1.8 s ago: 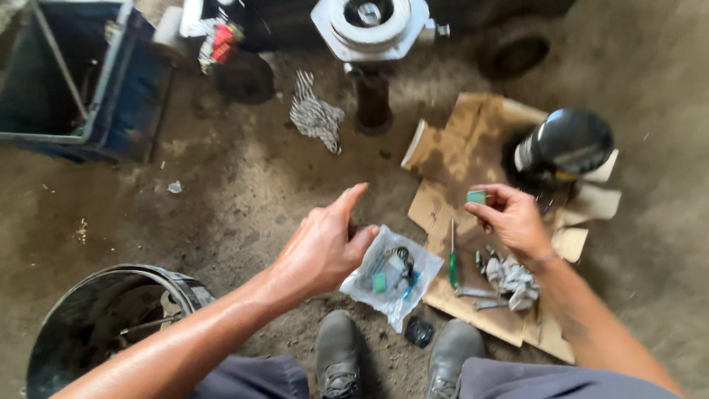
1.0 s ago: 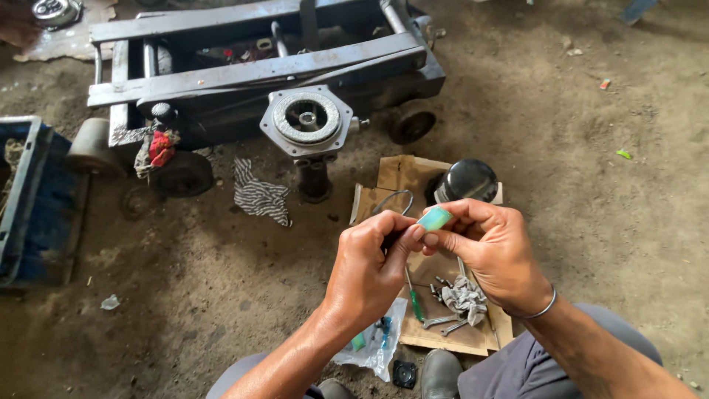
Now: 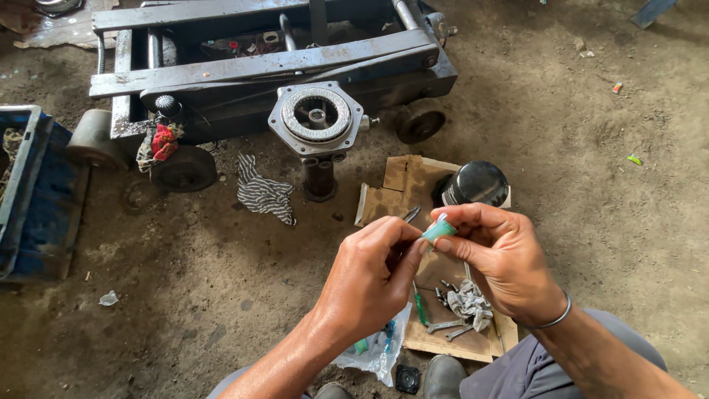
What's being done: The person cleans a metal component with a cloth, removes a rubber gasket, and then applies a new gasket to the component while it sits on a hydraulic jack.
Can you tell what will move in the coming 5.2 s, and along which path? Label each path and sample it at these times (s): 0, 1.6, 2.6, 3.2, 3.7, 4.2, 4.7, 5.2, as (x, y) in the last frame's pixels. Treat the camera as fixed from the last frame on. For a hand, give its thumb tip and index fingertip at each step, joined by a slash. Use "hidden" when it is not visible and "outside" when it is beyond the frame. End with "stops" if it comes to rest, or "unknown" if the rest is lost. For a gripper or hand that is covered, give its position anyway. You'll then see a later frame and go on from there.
small green grease sachet: (439, 231) (422, 243) (423, 266) stops
black rubber O-ring gasket: (408, 218) hidden (388, 228) (413, 266) (409, 270) (427, 256) (426, 235) (434, 237)
left hand: (425, 248)/(416, 245) (443, 256)/(437, 254) (382, 232)/(391, 211) (396, 261)/(409, 224) (388, 261)/(402, 218) (402, 253)/(410, 232) (372, 239)/(387, 214) (368, 235)/(387, 238)
right hand: (444, 244)/(439, 219) (433, 265)/(432, 245) (452, 216)/(447, 210) (428, 261)/(428, 257) (430, 261)/(428, 252) (457, 246)/(451, 238) (477, 224)/(469, 218) (495, 214)/(492, 202)

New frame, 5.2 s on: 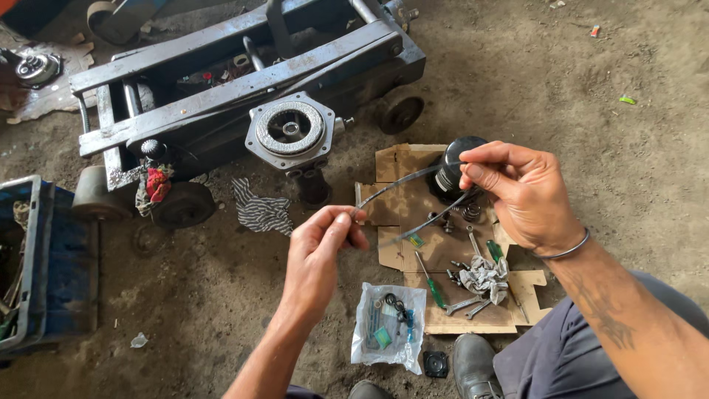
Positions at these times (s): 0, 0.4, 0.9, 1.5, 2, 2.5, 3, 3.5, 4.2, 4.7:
black rubber O-ring gasket: (412, 205) (398, 206) (405, 253) (399, 219) (397, 234) (405, 219) (400, 203) (399, 195) (392, 215) (319, 144)
left hand: (347, 214)/(368, 214) (355, 207)/(372, 218) (381, 226)/(391, 241) (351, 203)/(366, 216) (372, 210)/(383, 210) (366, 213)/(381, 220) (343, 195)/(360, 203) (341, 175)/(357, 196) (362, 199)/(368, 197) (268, 134)/(275, 137)
right hand: (469, 172)/(464, 161) (452, 178)/(444, 158) (430, 213)/(422, 210) (441, 195)/(431, 184) (437, 205)/(424, 200) (447, 192)/(436, 180) (451, 187)/(438, 178) (456, 179)/(443, 174) (420, 182)/(418, 178) (360, 122)/(359, 118)

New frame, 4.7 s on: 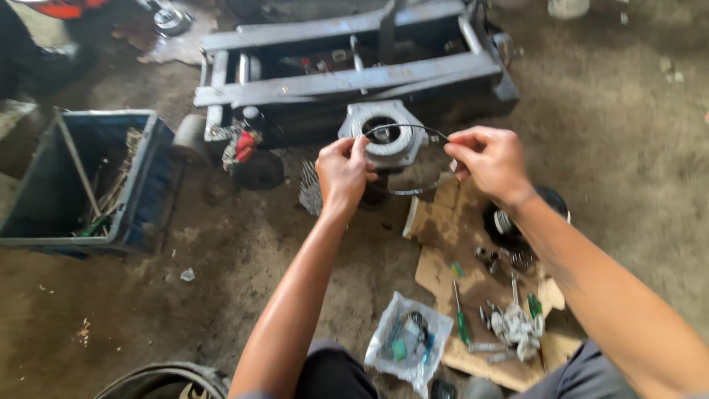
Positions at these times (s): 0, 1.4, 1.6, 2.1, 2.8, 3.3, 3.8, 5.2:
black rubber O-ring gasket: (405, 158) (386, 128) (387, 128) (388, 132) stops
left hand: (364, 139)/(367, 142) (367, 150)/(358, 136) (379, 164)/(368, 146) (390, 185)/(384, 157) (357, 137)/(350, 141) (368, 111)/(352, 120) (357, 128)/(342, 134) (355, 123)/(334, 125)
right hand: (451, 148)/(450, 143) (432, 148)/(421, 138) (433, 156)/(420, 142) (421, 179)/(400, 163) (432, 139)/(427, 124) (392, 119)/(377, 110) (437, 136)/(420, 118) (425, 126)/(413, 112)

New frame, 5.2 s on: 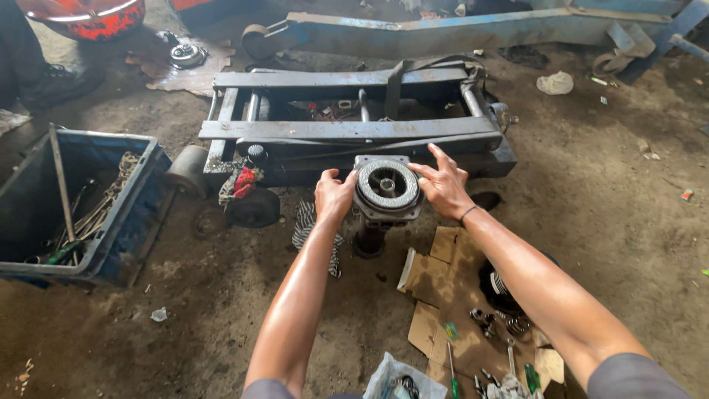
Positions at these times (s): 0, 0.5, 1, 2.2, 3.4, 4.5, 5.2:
black rubber O-ring gasket: (388, 187) (385, 189) (383, 185) hidden hidden hidden (399, 219)
clear plastic bag of parts: (401, 383) (401, 383) (401, 383) (401, 383) (401, 383) (450, 366) (471, 305)
dirty white rag: (508, 389) (508, 389) (508, 389) outside outside hidden (448, 379)
left hand: (355, 172)/(333, 171) (358, 161)/(335, 164) (371, 206)/(331, 191) (410, 385)/(398, 370) (451, 382)/(452, 388) (417, 385)/(405, 383) (440, 346)/(441, 355)
right hand: (421, 181)/(411, 166) (411, 179)/(398, 162) (405, 233)/(407, 201) outside outside/(451, 368) (492, 345)/(492, 343) (506, 385)/(503, 368)

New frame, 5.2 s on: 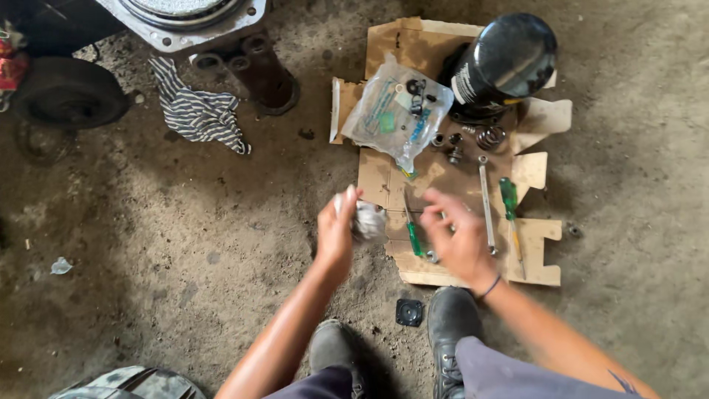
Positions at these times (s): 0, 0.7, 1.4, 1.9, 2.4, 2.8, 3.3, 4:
dirty white rag: (367, 221) (339, 276) (346, 288) (383, 264) (360, 285) (352, 276) (351, 279) (363, 281)
left hand: (350, 192)/(362, 195) (329, 268)/(332, 245) (321, 261)/(351, 259) (350, 276)/(368, 257) (350, 275)/(362, 271) (327, 271)/(352, 262) (340, 266)/(357, 260) (316, 276)/(352, 249)
right hand: (427, 215)/(428, 195) (353, 297)/(344, 257) (355, 314)/(348, 281) (394, 276)/(385, 248) (371, 308)/(365, 272) (365, 310)/(367, 273) (363, 328)/(351, 297) (374, 308)/(357, 284)

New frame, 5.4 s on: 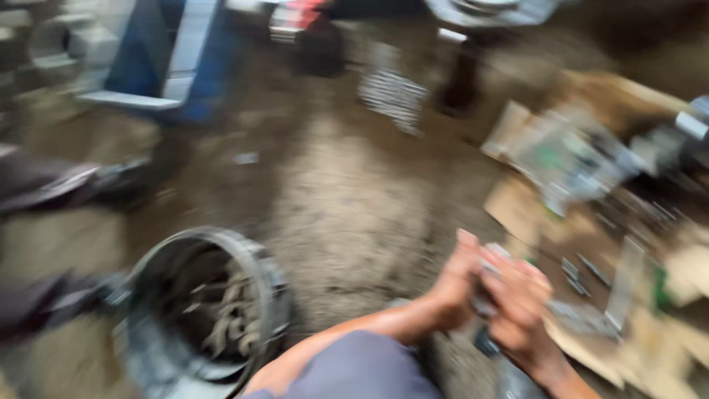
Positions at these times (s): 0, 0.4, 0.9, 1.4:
dirty white rag: (487, 283) (580, 259) (610, 273) (617, 276)
left hand: (463, 234)/(510, 259) (505, 256)/(533, 276) (342, 158)/(365, 162) (474, 269)/(460, 256)
right hand: (493, 301)/(487, 268) (584, 255)/(587, 246) (635, 272)/(625, 259) (641, 267)/(624, 268)

